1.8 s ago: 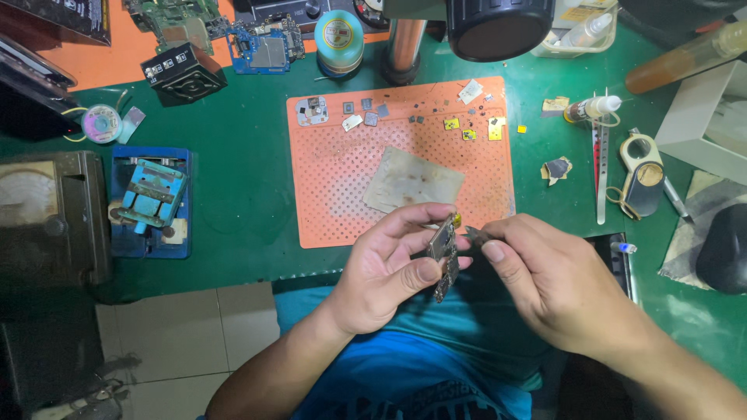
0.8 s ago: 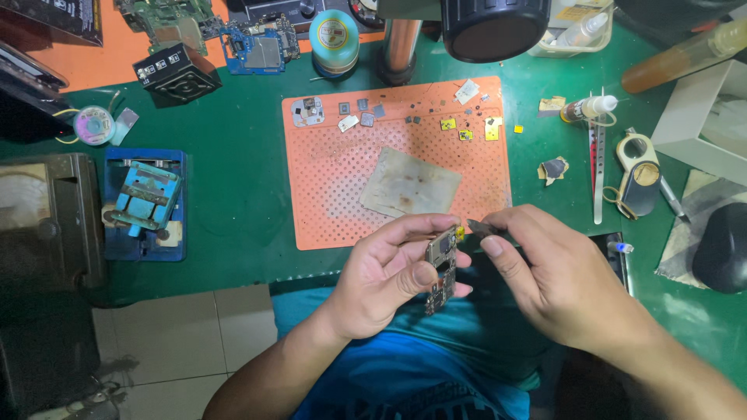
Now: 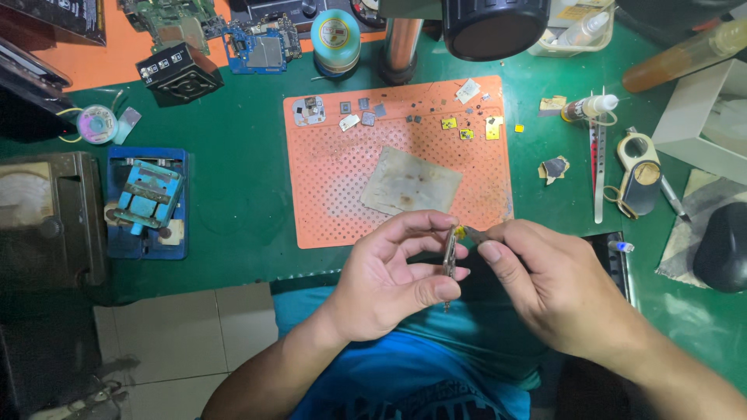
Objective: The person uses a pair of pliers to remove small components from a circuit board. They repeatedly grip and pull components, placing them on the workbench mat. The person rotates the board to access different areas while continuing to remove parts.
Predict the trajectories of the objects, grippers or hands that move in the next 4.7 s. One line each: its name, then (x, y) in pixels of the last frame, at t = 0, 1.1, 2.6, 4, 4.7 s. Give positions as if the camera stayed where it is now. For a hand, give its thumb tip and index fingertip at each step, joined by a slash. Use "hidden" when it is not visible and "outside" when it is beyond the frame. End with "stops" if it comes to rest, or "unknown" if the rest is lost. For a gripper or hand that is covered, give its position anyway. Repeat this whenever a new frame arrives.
right hand: (489, 253)/(481, 249) (483, 250)/(474, 238) (479, 255)/(479, 237) (479, 253)/(488, 264) (485, 264)/(487, 268)

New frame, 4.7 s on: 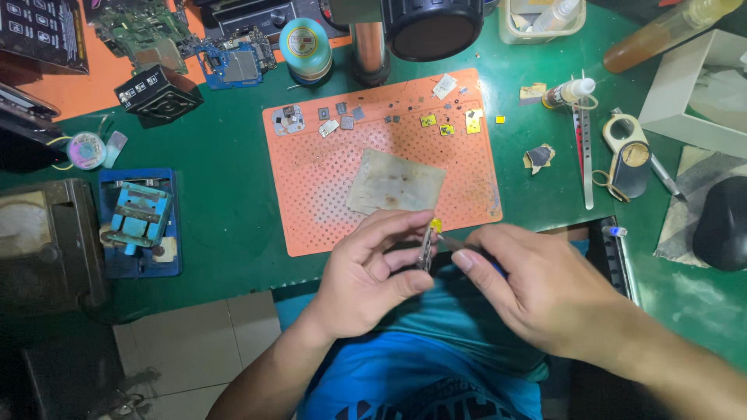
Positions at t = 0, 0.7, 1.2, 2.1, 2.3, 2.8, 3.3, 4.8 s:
small phone circuit board: (427, 251) (410, 275) (412, 284) (393, 232) (395, 236) (444, 213) (410, 236) (419, 243)
blue-handled cutting pliers: (460, 245) (465, 241) (463, 259) (485, 279) (485, 278) (489, 242) (486, 233) (497, 216)
small yellow and silver shield piece: (435, 224) (433, 244) (441, 261) (441, 261) (442, 260) (461, 243) (458, 231) (454, 213)
left hand: (429, 279)/(426, 216) (394, 270)/(427, 227) (422, 318)/(432, 261) (425, 291)/(442, 297) (425, 284)/(443, 288) (386, 167)/(464, 225) (402, 203)/(453, 195) (404, 231)/(421, 198)
right hand: (464, 261)/(470, 263) (457, 249)/(470, 221) (466, 279)/(456, 259) (473, 277)/(492, 305) (469, 274)/(488, 303) (497, 269)/(501, 254) (481, 249)/(505, 220) (478, 226)/(499, 181)

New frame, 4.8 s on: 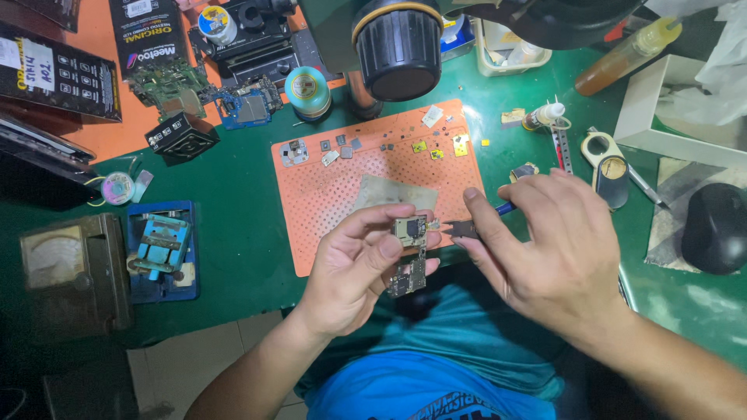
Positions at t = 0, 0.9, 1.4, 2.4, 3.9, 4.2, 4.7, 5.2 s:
small phone circuit board: (409, 254) (419, 271) (402, 239) (374, 187) (395, 198) (400, 204) (402, 207) (397, 222)
blue-handled cutting pliers: (475, 226) (466, 254) (517, 295) (528, 146) (457, 194) (458, 198) (459, 203) (450, 215)
small yellow and silver shield piece: (435, 225) (435, 251) (469, 272) hidden (491, 151) stops
left hand: (394, 244)/(409, 214) (422, 303)/(424, 267) (391, 283)/(393, 290) (358, 160)/(397, 153) (379, 182)/(398, 168) (384, 191)/(400, 176) (383, 200)/(401, 180) (376, 204)/(415, 186)
right hand: (460, 237)/(474, 195) (458, 269)/(453, 244) (495, 279)/(494, 316) (526, 158)/(539, 126) (451, 204)/(455, 172) (452, 211)/(460, 177) (456, 213)/(459, 186) (462, 223)/(437, 218)

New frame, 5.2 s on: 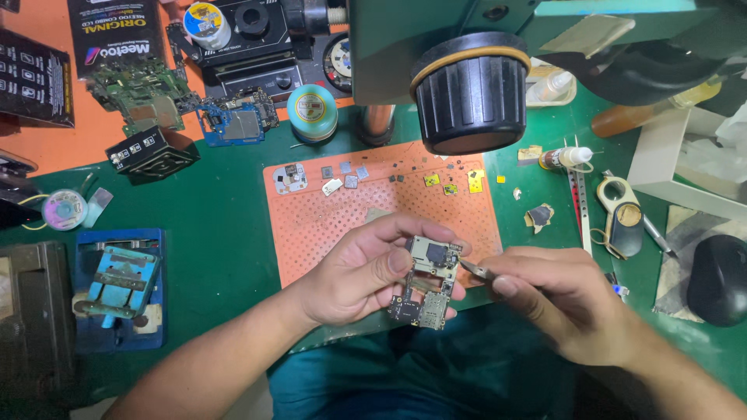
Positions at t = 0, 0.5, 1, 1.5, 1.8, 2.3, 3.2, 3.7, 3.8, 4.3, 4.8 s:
small phone circuit board: (426, 282) (422, 275) (432, 286) (428, 282) (424, 285) (427, 281) (426, 278) (426, 277) (426, 277) (427, 273) (418, 262)
blue-handled cutting pliers: (484, 274) (490, 270) (494, 272) (493, 271) (484, 274) (490, 265) (487, 264) (486, 262) (487, 261) (487, 263) (506, 253)
left hand: (404, 262)/(444, 238) (406, 257)/(440, 233) (412, 282)/(442, 247) (410, 270)/(445, 240) (407, 268)/(442, 241) (411, 271)/(438, 239) (412, 265)/(445, 236) (412, 266)/(444, 234) (413, 267)/(443, 235) (414, 256)/(447, 232) (403, 238)/(442, 220)
right hand: (502, 287)/(466, 275) (492, 284)/(476, 259) (488, 283)/(493, 247) (492, 282)/(477, 257) (500, 284)/(463, 290) (485, 279)/(480, 245) (486, 274)/(474, 257) (486, 277)/(482, 246) (482, 273)/(482, 245) (485, 275)/(482, 260) (507, 261)/(505, 244)

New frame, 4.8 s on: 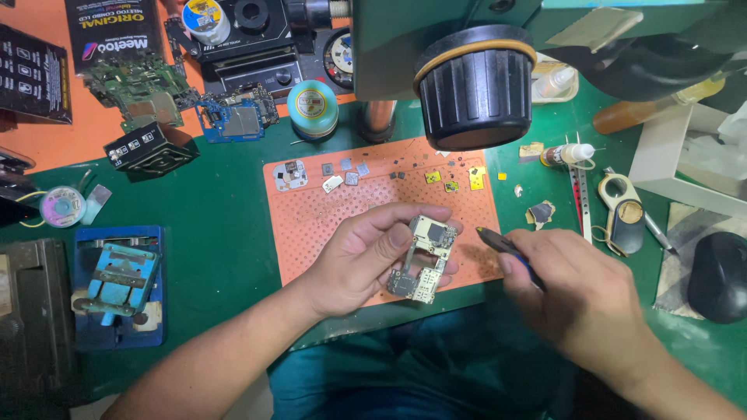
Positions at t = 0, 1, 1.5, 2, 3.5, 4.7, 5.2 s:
small phone circuit board: (421, 259) (419, 264) (420, 261) (446, 269) (445, 251) (450, 269) (448, 254)
blue-handled cutting pliers: (510, 250) (599, 214) (569, 205) (557, 237) (477, 275) (495, 286) (505, 277)
left hand: (407, 234)/(445, 216) (404, 235)/(445, 222) (403, 234)/(448, 222) (428, 318)/(430, 208) (453, 298)/(415, 201) (459, 305)/(418, 201) (442, 300)/(385, 200)
right hand: (511, 258)/(509, 241) (576, 235)/(561, 186) (563, 226)/(583, 194) (556, 254)/(561, 218) (482, 295)/(483, 256) (497, 297)/(465, 275) (520, 306)/(491, 252)

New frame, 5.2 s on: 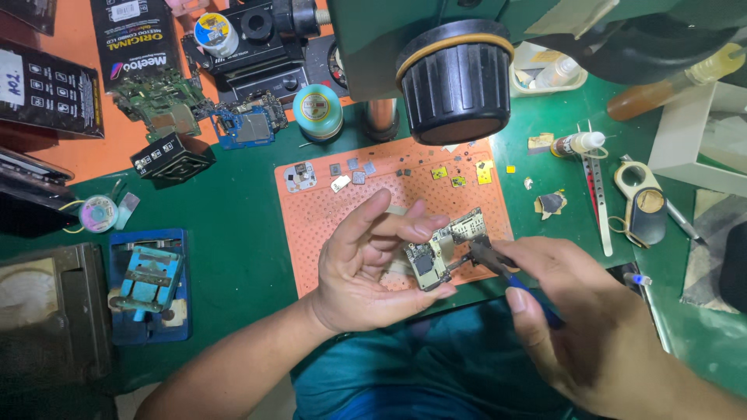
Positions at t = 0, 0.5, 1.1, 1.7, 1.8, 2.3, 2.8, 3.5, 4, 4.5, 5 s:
small phone circuit board: (447, 249) (443, 240) (439, 238) (452, 256) (461, 270) (445, 249) (442, 246) (438, 251) (444, 256) (441, 245) (448, 273)
blue-handled cutting pliers: (504, 271) (478, 275) (475, 278) (489, 284) (500, 292) (486, 277) (480, 281) (539, 266) (509, 242) (500, 232) (497, 239)
left hand: (445, 294)/(382, 198) (461, 276)/(384, 214) (451, 266)/(399, 235) (458, 282)/(405, 222) (459, 299)/(412, 208) (452, 292)/(364, 192) (456, 282)/(371, 210) (434, 294)/(350, 178) (415, 263)/(421, 193) (412, 237)/(426, 172) (428, 308)/(455, 227)
right hand: (520, 299)/(491, 246) (487, 301)/(482, 252) (479, 298)/(475, 256) (494, 301)/(480, 277) (507, 314)/(482, 289) (491, 299)/(485, 254) (481, 298)/(477, 256) (546, 279)/(521, 245) (483, 268)/(486, 242) (474, 264)/(475, 244) (479, 271)/(477, 248)

